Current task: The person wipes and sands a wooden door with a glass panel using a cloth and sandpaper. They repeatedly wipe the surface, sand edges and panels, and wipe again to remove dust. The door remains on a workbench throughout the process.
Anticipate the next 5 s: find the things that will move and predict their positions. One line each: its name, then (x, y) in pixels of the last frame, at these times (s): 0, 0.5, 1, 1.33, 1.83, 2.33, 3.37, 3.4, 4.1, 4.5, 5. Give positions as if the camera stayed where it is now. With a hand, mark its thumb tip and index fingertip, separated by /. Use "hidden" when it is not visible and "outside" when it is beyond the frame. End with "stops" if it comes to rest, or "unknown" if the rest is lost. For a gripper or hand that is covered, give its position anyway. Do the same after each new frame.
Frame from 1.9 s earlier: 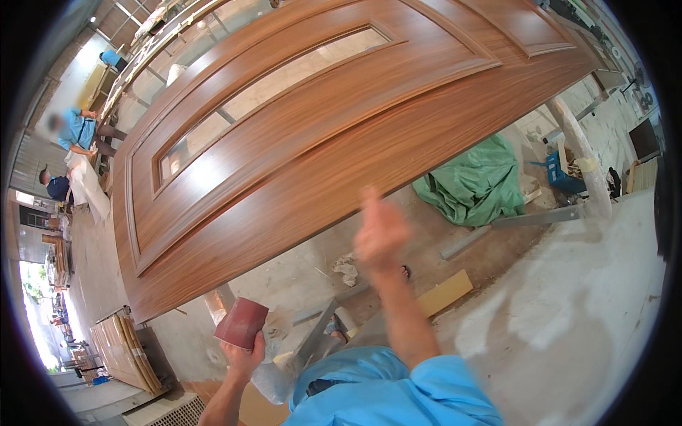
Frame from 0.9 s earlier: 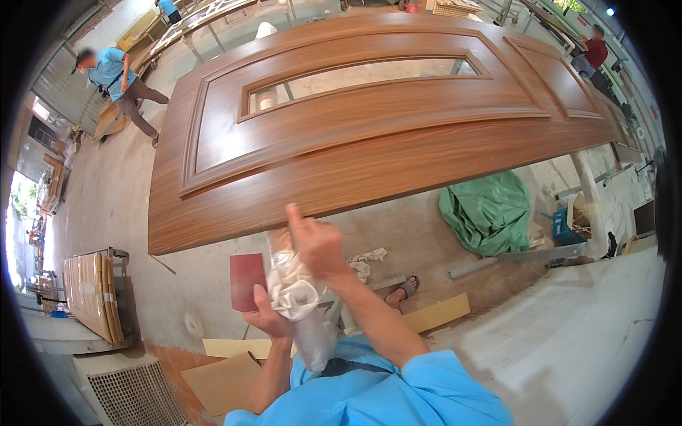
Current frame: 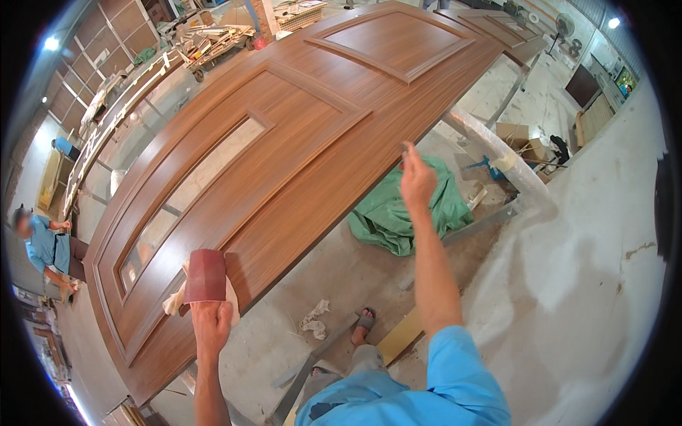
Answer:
dark red sandpaper sheet: (206, 276) (289, 199) (311, 192) (298, 216) (358, 138) (334, 98) stops
white wiping cloth: (192, 295) (261, 211) (280, 192) (263, 208) (356, 145) (371, 128) (308, 180) (309, 178) (311, 177) (362, 161) (416, 115)
small metal scraper blade: (405, 155) (436, 124) (457, 101) (461, 95) (467, 87) (449, 106) (379, 179) (382, 177) (374, 181) (449, 100) (483, 70)
left hand: (232, 308)/(224, 289) (311, 240)/(301, 212) (324, 230)/(321, 208) (325, 248)/(324, 226) (378, 153)/(371, 138) (377, 122)/(373, 128) (325, 213)/(321, 185) (326, 212)/(323, 183) (332, 214)/(325, 184) (379, 204)/(383, 178) (432, 141)/(427, 121)
right hand: (405, 157)/(406, 145) (345, 227)/(336, 213) (460, 105)/(458, 101) (423, 147)/(416, 137) (470, 89)/(468, 85) (469, 94)/(465, 87) (387, 187)/(381, 166) (387, 189)/(381, 167) (380, 194)/(372, 174) (455, 108)/(451, 97) (485, 73)/(484, 69)

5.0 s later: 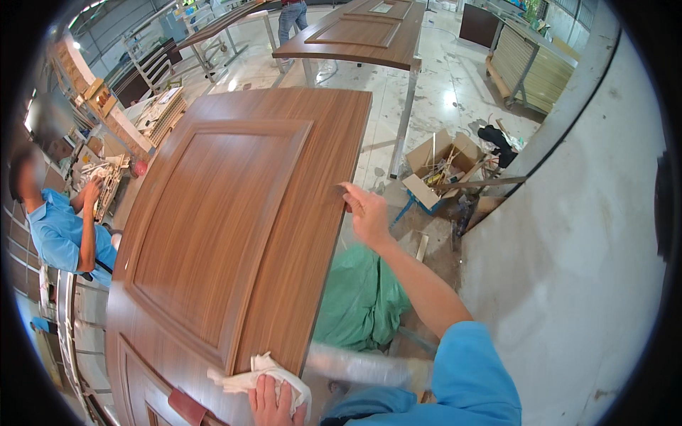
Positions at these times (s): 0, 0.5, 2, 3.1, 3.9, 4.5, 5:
white wiping cloth: (266, 378) (266, 312) (248, 308) outside outside (292, 352) outside
small metal scraper blade: (341, 190) (368, 93) hidden hidden outside (402, 356) (348, 376)
left hand: (300, 404)/(283, 382) (299, 335)/(276, 313) (215, 301)/(219, 290) outside outside (315, 370)/(306, 351) outside
right hand: (346, 196)/(342, 187) (370, 97)/(369, 94) (310, 350)/(297, 339) (322, 369)/(314, 362) outside (400, 370)/(394, 357) (386, 334)/(381, 313)

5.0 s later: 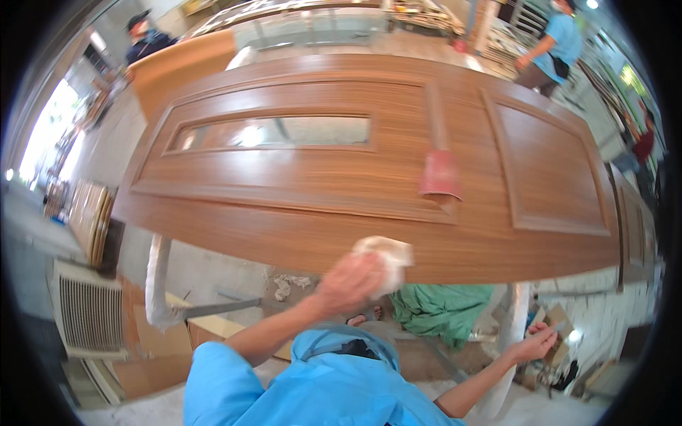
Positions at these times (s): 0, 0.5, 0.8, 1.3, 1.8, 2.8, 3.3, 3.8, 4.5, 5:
white wiping cloth: (384, 261) (179, 213) (332, 255) (170, 180) (291, 184) (213, 136) (158, 188) stops
small metal scraper blade: (534, 318) (549, 275) (514, 273) (502, 225) (469, 174) (378, 195) (273, 127) (217, 142) (174, 157) (173, 157)
left hand: (369, 284)/(380, 268) (180, 212)/(168, 204) (352, 278)/(362, 269) (163, 181)/(161, 176) (302, 199)/(308, 174) (219, 140)/(224, 130) (166, 183)/(162, 188) (156, 193)/(155, 187) stops
right hand: (552, 328)/(555, 320) (546, 276)/(550, 265) (512, 273)/(518, 263) (499, 221)/(504, 214) (462, 173)/(468, 169) (368, 190)/(384, 191) (268, 134)/(276, 127) (177, 152)/(171, 148) (178, 155)/(174, 153) (176, 154)/(174, 153)

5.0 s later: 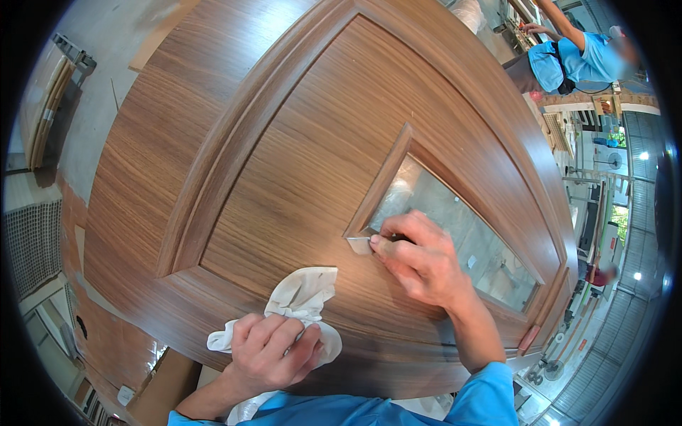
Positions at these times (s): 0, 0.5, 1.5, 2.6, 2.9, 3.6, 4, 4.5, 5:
small metal scraper blade: (361, 245) (361, 245) (399, 251) (347, 239) (350, 241) (350, 242) (356, 241) (359, 240) (362, 239)
right hand: (384, 254)/(379, 248) (382, 255)/(380, 246) (401, 258)/(399, 247) (376, 253)/(367, 230) (380, 245)/(370, 233) (377, 253)/(368, 234) (383, 251)/(376, 232) (381, 259)/(372, 240) (384, 254)/(377, 234)

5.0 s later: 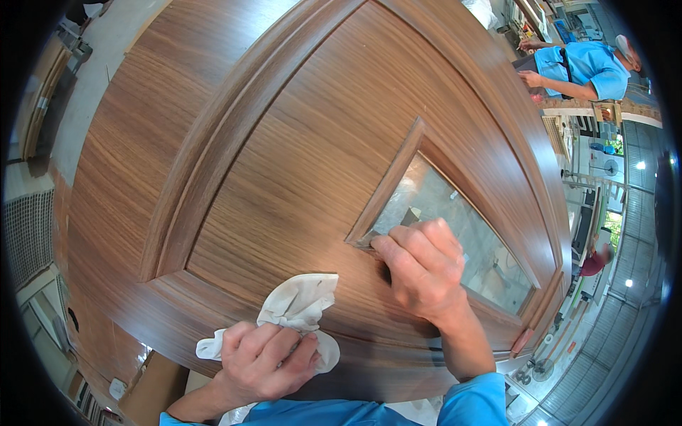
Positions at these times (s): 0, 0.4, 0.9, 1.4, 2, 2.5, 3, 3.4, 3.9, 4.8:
white wiping cloth: (287, 317) (287, 318) (286, 317) (287, 318) (289, 320) (297, 308) (381, 293) (256, 159) (443, 228) (320, 117)
small metal scraper blade: (365, 243) (365, 239) (368, 243) (365, 241) (363, 239) (459, 282) (516, 305) (515, 313) (532, 310) (493, 222)
left hand: (310, 354)/(311, 341) (310, 354)/(313, 342) (310, 355)/(311, 341) (308, 354)/(313, 343) (312, 357)/(314, 344) (314, 353)/(318, 331) (411, 319)/(431, 294) (301, 164)/(305, 109) (467, 250)/(487, 227) (331, 156)/(350, 105)
right hand: (387, 259)/(382, 238) (387, 258)/(383, 235) (389, 262)/(387, 240) (386, 256)/(383, 234) (385, 254)/(382, 231) (447, 233)/(451, 226) (519, 303)/(518, 299) (530, 310)/(528, 303) (550, 299)/(549, 291) (501, 201)/(501, 201)

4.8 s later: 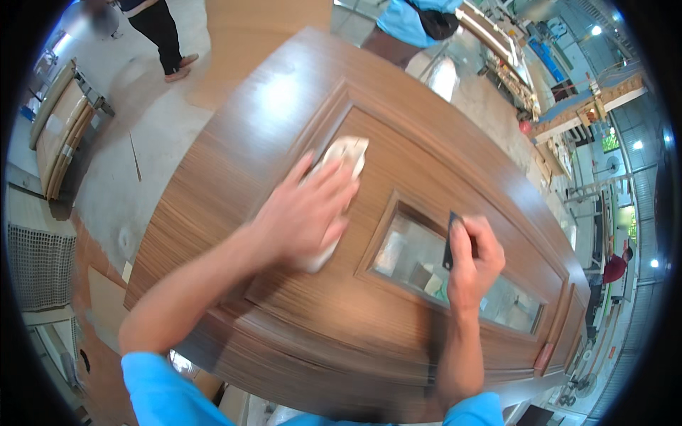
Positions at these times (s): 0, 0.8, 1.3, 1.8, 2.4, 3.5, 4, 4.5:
white wiping cloth: (332, 192) (203, 214) (184, 228) (244, 360) (192, 340) (336, 384) (510, 391) (537, 374)
small metal scraper blade: (451, 241) (495, 311) (522, 335) (508, 379) (506, 369) (494, 408) outside outside
left hand: (342, 217)/(351, 181) (223, 212)/(221, 182) (175, 207)/(167, 183) (259, 372)/(253, 357) (166, 320)/(139, 288) (341, 396)/(348, 380) (495, 400)/(505, 402) (531, 386)/(542, 377)
right hand: (453, 226)/(453, 226) (514, 299)/(507, 300) (543, 324)/(533, 325) (522, 373)/(518, 369) (521, 359)/(512, 359) (494, 411)/(492, 407) outside outside

